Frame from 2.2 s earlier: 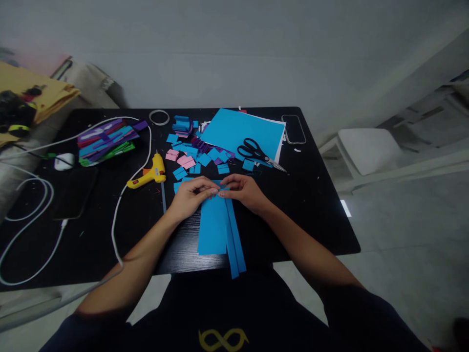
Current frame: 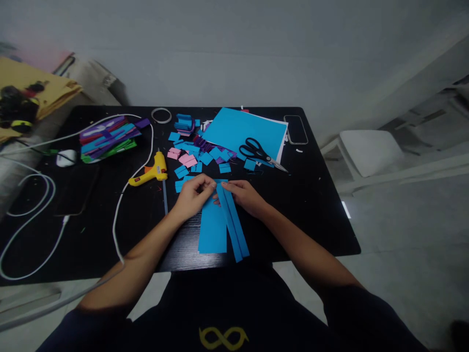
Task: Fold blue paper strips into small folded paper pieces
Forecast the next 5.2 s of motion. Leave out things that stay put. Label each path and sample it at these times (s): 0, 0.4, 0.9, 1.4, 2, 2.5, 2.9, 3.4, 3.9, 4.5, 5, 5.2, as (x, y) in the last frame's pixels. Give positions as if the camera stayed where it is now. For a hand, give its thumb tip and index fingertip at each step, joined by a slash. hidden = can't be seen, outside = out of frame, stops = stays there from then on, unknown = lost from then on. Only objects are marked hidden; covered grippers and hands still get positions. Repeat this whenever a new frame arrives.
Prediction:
long folded blue paper strip: (232, 221) (234, 221) (236, 218) (231, 207) (229, 204) (221, 204) stops
left hand: (218, 184)/(214, 190) (214, 182)/(212, 188) (218, 184)/(214, 189) (216, 183)/(210, 190) (210, 195)/(201, 202) (200, 203)/(194, 212) (214, 214)/(220, 208) (214, 214)/(219, 210) (217, 216)/(219, 213) (218, 214)/(215, 218) stops
right hand: (219, 184)/(217, 192) (217, 189)/(217, 194) (215, 193)/(216, 197) (215, 193)/(216, 198) (226, 200)/(224, 195) (234, 211)/(223, 207) (234, 210)/(223, 208) (230, 210)/(228, 212) stops

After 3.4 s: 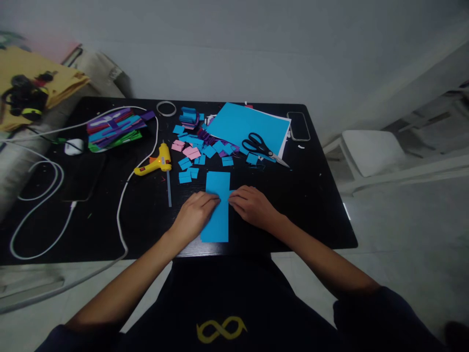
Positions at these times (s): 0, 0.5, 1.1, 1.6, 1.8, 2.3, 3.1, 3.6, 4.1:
left hand: (216, 206)/(221, 202) (219, 206)/(221, 205) (220, 205)/(216, 209) (219, 206)/(216, 208) (219, 206)/(217, 207) (215, 204)/(219, 204) (218, 203)/(217, 206) (208, 217)/(214, 207) (211, 220)/(217, 207)

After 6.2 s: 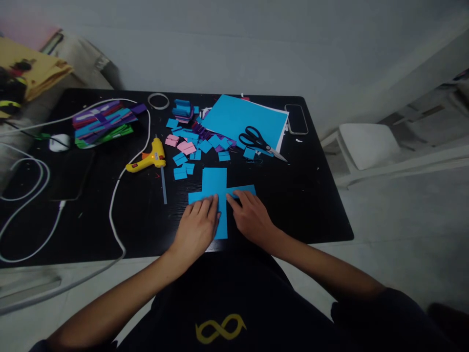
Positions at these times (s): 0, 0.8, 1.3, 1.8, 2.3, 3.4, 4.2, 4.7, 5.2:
left hand: (217, 212)/(219, 195) (218, 201)/(217, 199) (217, 201)/(220, 200) (217, 202)/(221, 202) (217, 204)/(220, 204) (225, 214)/(225, 198) (211, 219)/(204, 198) (212, 218)/(208, 198) (237, 219)/(235, 198)
right hand: (236, 206)/(227, 194) (238, 201)/(231, 198) (236, 201)/(229, 200) (234, 202)/(228, 201) (234, 204)/(228, 202) (234, 214)/(226, 199) (231, 216)/(224, 198) (238, 216)/(244, 195) (244, 214)/(248, 194)

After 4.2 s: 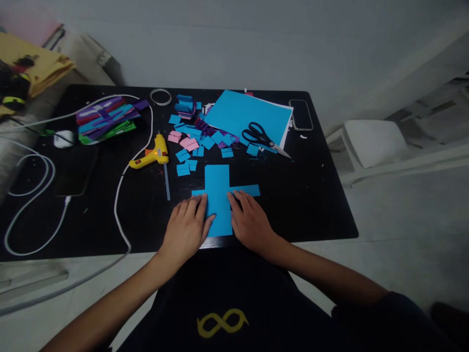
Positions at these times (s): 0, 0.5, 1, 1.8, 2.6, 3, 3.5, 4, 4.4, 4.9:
left hand: (213, 215)/(207, 195) (215, 214)/(211, 195) (240, 216)/(237, 195) (239, 217)/(239, 197) (239, 219)/(237, 196) (230, 222)/(228, 198) (220, 204)/(223, 200) (211, 211)/(215, 201) (202, 212)/(204, 201) (208, 212)/(211, 195)
right hand: (234, 213)/(227, 195) (240, 213)/(247, 192) (246, 211)/(251, 191) (245, 209)/(234, 195) (251, 203)/(246, 192) (248, 199)/(244, 194) (236, 199)/(231, 201) (231, 207)/(222, 196) (232, 205)/(226, 194) (252, 201)/(247, 193)

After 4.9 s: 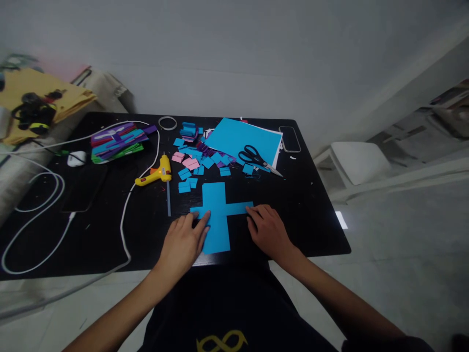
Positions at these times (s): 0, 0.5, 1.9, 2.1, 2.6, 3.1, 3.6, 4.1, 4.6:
long folded blue paper strip: (221, 210) (222, 211) (216, 195) (217, 194) (214, 216) (218, 217) (209, 216) (202, 214) (203, 214)
left hand: (207, 227)/(210, 211) (220, 228)/(219, 212) (204, 175)/(202, 174) (207, 166)/(209, 179) (226, 193)/(219, 187) (218, 179)/(212, 192) (223, 183)/(220, 192) stops
right hand: (249, 217)/(244, 209) (248, 217)/(245, 209) (220, 187)/(219, 191) (221, 187)/(221, 191) (223, 185)/(224, 187) (222, 186)/(224, 188) (220, 188)/(224, 188) (224, 185)/(225, 192) (224, 184)/(225, 191)

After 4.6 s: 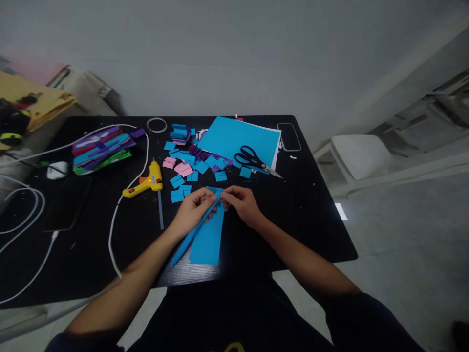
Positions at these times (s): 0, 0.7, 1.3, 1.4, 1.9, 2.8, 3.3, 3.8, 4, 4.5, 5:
right hand: (220, 193)/(221, 199) (220, 194)/(221, 200) (219, 197)/(222, 200) (218, 198)/(222, 202) (217, 204)/(217, 197) stops

